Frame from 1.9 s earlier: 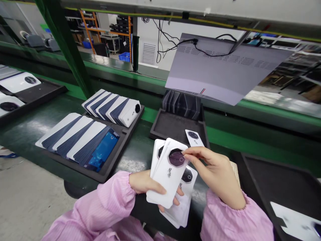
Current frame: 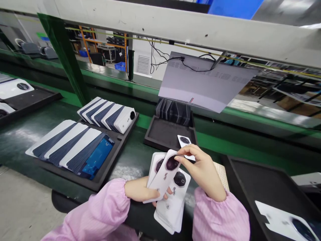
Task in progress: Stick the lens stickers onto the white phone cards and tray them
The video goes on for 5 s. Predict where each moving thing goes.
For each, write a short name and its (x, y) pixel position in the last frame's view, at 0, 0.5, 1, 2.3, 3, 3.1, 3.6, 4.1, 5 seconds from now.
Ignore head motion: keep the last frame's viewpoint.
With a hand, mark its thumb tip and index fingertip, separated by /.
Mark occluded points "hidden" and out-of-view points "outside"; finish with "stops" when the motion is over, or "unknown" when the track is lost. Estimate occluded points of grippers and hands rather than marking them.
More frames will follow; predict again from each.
white phone card: (163, 177) (160, 171) (162, 172) (163, 176) (172, 195) (175, 197) stops
white phone card: (154, 169) (148, 160) (149, 161) (152, 166) (150, 170) (152, 174) (157, 179) (155, 172) (159, 177)
translucent lens sticker: hidden hidden (190, 207) (170, 158) (177, 180) stops
left hand: (164, 196)/(172, 191) (160, 192)/(173, 190) (161, 196)/(176, 194) (162, 201)/(176, 198) (157, 185)/(167, 160) (158, 191)/(171, 167) (158, 198)/(168, 196) (157, 189)/(171, 172) (161, 198)/(174, 195)
right hand: (178, 155)/(179, 156) (178, 223)/(183, 240) (208, 204)/(204, 204) (171, 162)/(176, 146) (181, 171)/(182, 170) (178, 166)/(180, 163) (167, 159)/(167, 159) (171, 207)/(175, 219) (184, 159)/(181, 160)

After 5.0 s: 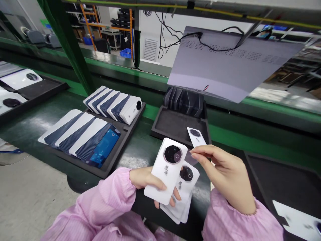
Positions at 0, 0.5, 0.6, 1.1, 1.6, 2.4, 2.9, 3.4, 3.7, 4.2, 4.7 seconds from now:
white phone card: (166, 171) (167, 172) (167, 172) (166, 174) (167, 174) (181, 200) stops
white phone card: hidden hidden hidden hidden hidden (165, 169) (166, 175) (165, 167) (167, 172) (169, 173) (170, 175)
translucent lens sticker: (191, 157) (191, 157) (191, 157) (175, 157) (175, 157) (185, 182) stops
translucent lens sticker: hidden hidden hidden hidden hidden hidden hidden hidden (195, 208) (198, 168) (202, 165)
left hand: (167, 191)/(182, 189) (168, 192)/(180, 192) (167, 192)/(179, 193) (164, 193)/(177, 197) (168, 194)/(179, 197) (155, 153)/(181, 185) (163, 175)/(179, 189) (152, 153)/(178, 186) (156, 157)/(182, 193) (159, 158)/(186, 190) (162, 161)/(187, 199)
right hand: (195, 153)/(192, 154) (195, 152)/(192, 152) (194, 152)/(191, 152) (184, 154)/(180, 154) (172, 158)/(175, 146) (194, 158)/(195, 152) (184, 153)/(187, 154) (182, 235)/outside (214, 202)/(205, 206) (214, 171)/(210, 174) (212, 163)/(212, 162)

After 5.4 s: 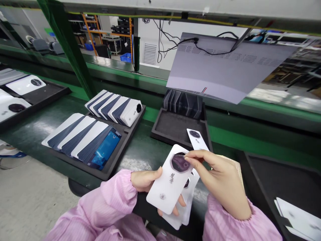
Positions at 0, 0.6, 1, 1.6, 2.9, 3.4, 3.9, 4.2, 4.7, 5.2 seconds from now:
white phone card: (171, 179) (171, 177) (183, 190) (183, 192) hidden hidden hidden hidden hidden hidden
stack of white phone cards: (181, 208) (181, 208) (177, 207) (181, 203) (170, 192) (106, 151) (109, 150) (111, 152) (110, 151) (113, 153)
translucent lens sticker: (181, 162) (179, 160) (190, 173) (189, 179) hidden hidden hidden hidden hidden hidden
left hand: (164, 168)/(187, 202) (164, 166)/(187, 193) (168, 191)/(165, 167) (175, 220)/(171, 179) (155, 199)/(153, 191) (96, 168)/(96, 155) (97, 171)/(101, 158) (99, 172)/(98, 157) (99, 173)/(96, 157) (65, 174)/(50, 160)
right hand: (191, 157)/(187, 159) (180, 158)/(187, 141) (191, 172)/(191, 167) (187, 180)/(186, 171) (176, 197)/(181, 178) (114, 151)/(110, 137) (107, 137)/(111, 131) (108, 132)/(112, 131) (107, 132)/(117, 124) (124, 139)/(133, 132)

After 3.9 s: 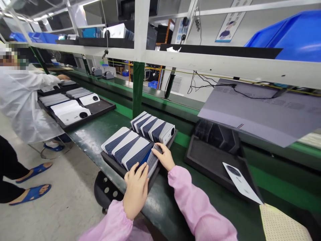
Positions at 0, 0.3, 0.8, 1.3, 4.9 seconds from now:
left hand: (145, 177)/(149, 166) (146, 179)/(148, 164) (145, 180)/(144, 163) (124, 171)/(116, 156) (143, 164)/(145, 153)
right hand: (153, 148)/(154, 144) (152, 144)/(154, 144) (152, 143)/(159, 138) (166, 153)/(172, 149) outside

